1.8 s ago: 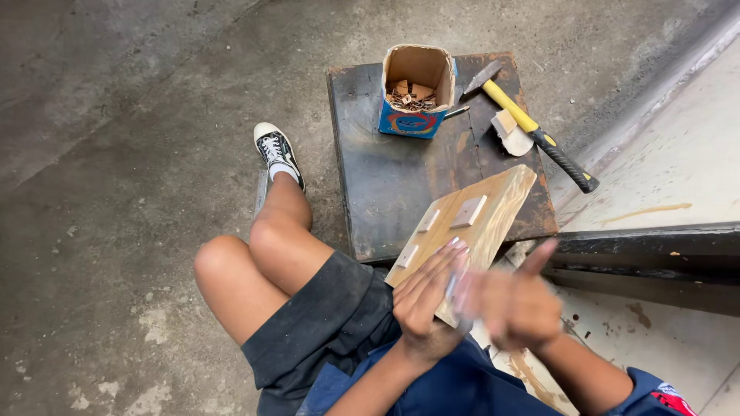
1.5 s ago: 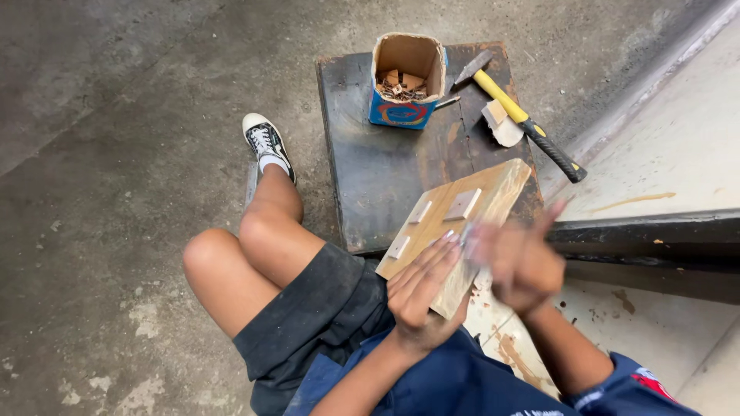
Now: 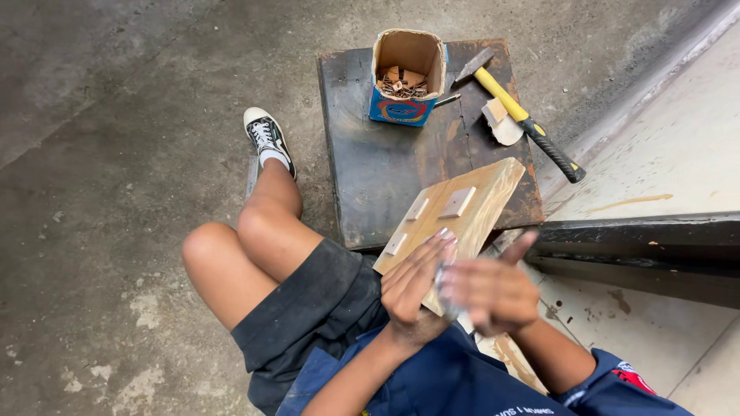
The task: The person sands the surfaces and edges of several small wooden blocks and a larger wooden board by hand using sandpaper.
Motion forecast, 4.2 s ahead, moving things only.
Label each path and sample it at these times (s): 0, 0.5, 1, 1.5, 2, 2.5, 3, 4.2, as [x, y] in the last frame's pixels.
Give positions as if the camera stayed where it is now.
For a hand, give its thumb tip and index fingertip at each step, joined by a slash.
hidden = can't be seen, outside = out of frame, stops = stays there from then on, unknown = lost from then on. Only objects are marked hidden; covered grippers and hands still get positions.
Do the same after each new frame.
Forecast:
small gray piece of sandpaper: [445, 289] [443, 297] [498, 196] [448, 292] [503, 178] [458, 256] [500, 189] [474, 251]
left hand: [442, 276]/[453, 247] [451, 266]/[453, 249] [470, 272]/[462, 252] [454, 280]/[451, 246] [463, 268]/[455, 244] [463, 275]/[452, 247] [464, 276]/[457, 250] [470, 280]/[456, 253]
right hand: [483, 302]/[456, 287] [466, 312]/[445, 294] [511, 246]/[484, 226] [478, 304]/[454, 277] [522, 217]/[533, 194] [488, 268]/[473, 260] [520, 226]/[501, 225] [483, 296]/[453, 274]

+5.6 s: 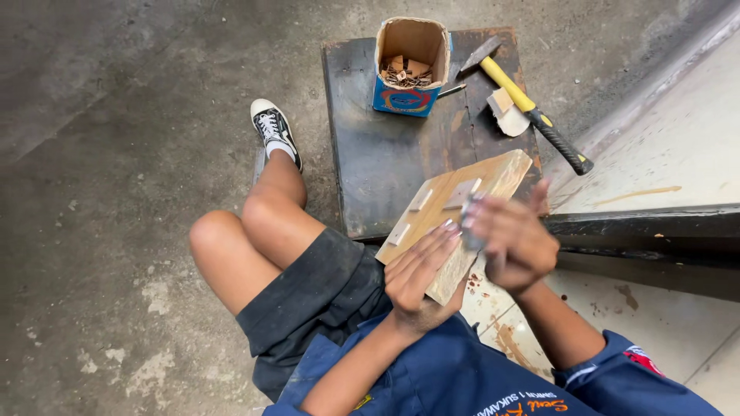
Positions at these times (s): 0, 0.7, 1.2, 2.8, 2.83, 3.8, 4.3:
wooden board with four small square blocks: [452, 222] [459, 228] [436, 198] [403, 196] stops
small gray piece of sandpaper: [472, 224] [536, 159] [560, 187] [456, 245] [464, 236] [470, 226] [475, 217]
left hand: [467, 260]/[462, 242] [480, 268]/[474, 249] [476, 261]/[489, 253] [437, 290]/[427, 206] [437, 291]/[426, 206] [433, 297]/[422, 208] [428, 297]/[422, 208]
right hand: [500, 233]/[484, 220] [563, 182]/[537, 171] [600, 182]/[565, 168] [450, 258]/[453, 247] [458, 248]/[461, 237] [460, 244]/[462, 236] [459, 242]/[463, 235]

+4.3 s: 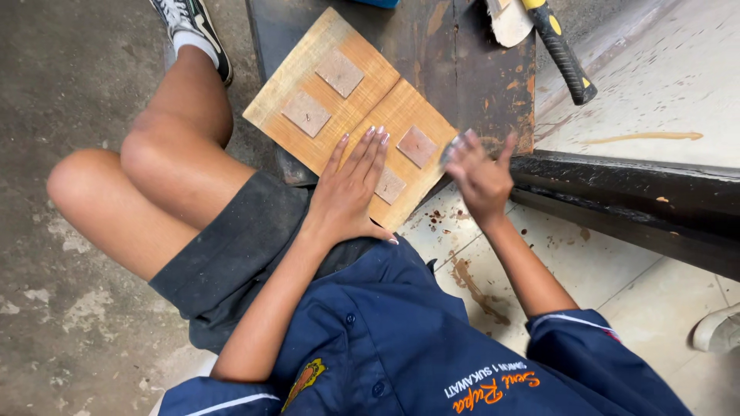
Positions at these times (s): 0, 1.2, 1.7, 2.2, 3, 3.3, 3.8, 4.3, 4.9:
small gray piece of sandpaper: [452, 151] [421, 185] [426, 187] [433, 180] [439, 173] [437, 174] [434, 175] [486, 145] [456, 157]
left hand: [390, 249]/[387, 142] [383, 244]/[386, 141] [383, 233]/[387, 139] [381, 236]/[389, 140] [384, 235]/[390, 140] [382, 233]/[390, 140] [382, 234]/[391, 139] [394, 246]/[388, 146] [368, 234]/[372, 144]
right hand: [430, 182]/[436, 173] [412, 201]/[417, 187] [410, 212]/[416, 195] [418, 206]/[427, 197] [431, 201]/[439, 191] [428, 191]/[433, 180] [422, 198]/[421, 186] [493, 142]/[489, 137] [450, 168]/[453, 157]

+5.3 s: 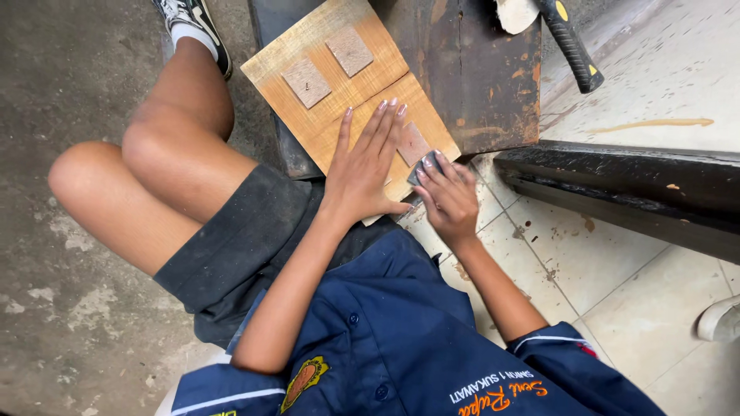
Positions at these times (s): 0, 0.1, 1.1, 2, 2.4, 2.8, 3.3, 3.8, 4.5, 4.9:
small gray piece of sandpaper: [423, 169] [434, 161] [432, 167] [449, 148] [435, 161] [447, 151] [505, 172] [485, 177] [487, 174] [494, 149]
left hand: [404, 213]/[404, 110] [404, 212]/[404, 110] [397, 205]/[402, 110] [397, 205]/[402, 112] [396, 206]/[401, 111] [396, 204]/[403, 110] [401, 207]/[405, 114] [367, 238]/[345, 137] [376, 225]/[365, 145] [380, 195]/[372, 160]
right hand: [418, 181]/[421, 171] [422, 178]/[426, 169] [424, 181]/[426, 170] [437, 165]/[438, 158] [427, 172]/[430, 165] [431, 170]/[434, 159] [526, 178]/[510, 171] [496, 174]/[498, 175] [496, 167]/[496, 174] [508, 153]/[507, 139]

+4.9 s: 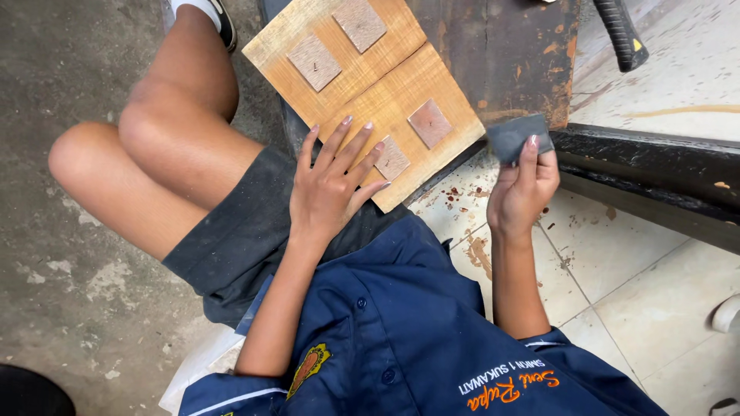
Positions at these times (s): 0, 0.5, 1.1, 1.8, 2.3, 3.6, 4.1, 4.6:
small gray piece of sandpaper: [518, 138] [465, 119] [472, 120] [468, 116] [467, 116] [447, 148] [437, 124] [447, 148]
left hand: [392, 185]/[384, 148] [439, 181]/[424, 101] [429, 184]/[428, 87] [424, 180]/[425, 79] [421, 185]/[429, 85] [426, 180]/[404, 81] stops
right hand: [534, 142]/[533, 126] [458, 143]/[464, 101] [455, 140]/[460, 108] [452, 140]/[451, 109] [458, 139]/[454, 120] [441, 132]/[457, 146] [436, 123]/[449, 131] [445, 135]/[455, 145]

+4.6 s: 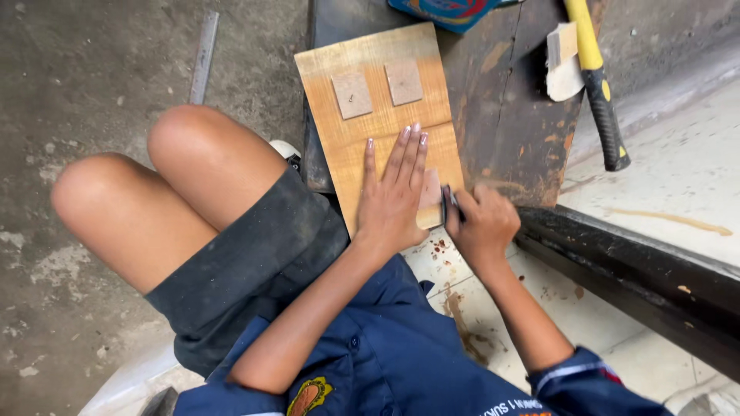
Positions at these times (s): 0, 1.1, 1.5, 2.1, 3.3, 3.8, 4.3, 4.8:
small gray piece of sandpaper: [450, 206] [442, 180] [444, 193] [442, 187] [446, 197] [444, 191] [451, 202] [449, 206]
right hand: [450, 193]/[458, 205] [441, 172]/[452, 184] [445, 176]/[458, 195] [444, 177]/[456, 194] [443, 180]/[456, 199] [440, 172]/[455, 191] [451, 188]/[460, 210] [451, 193]/[457, 217]

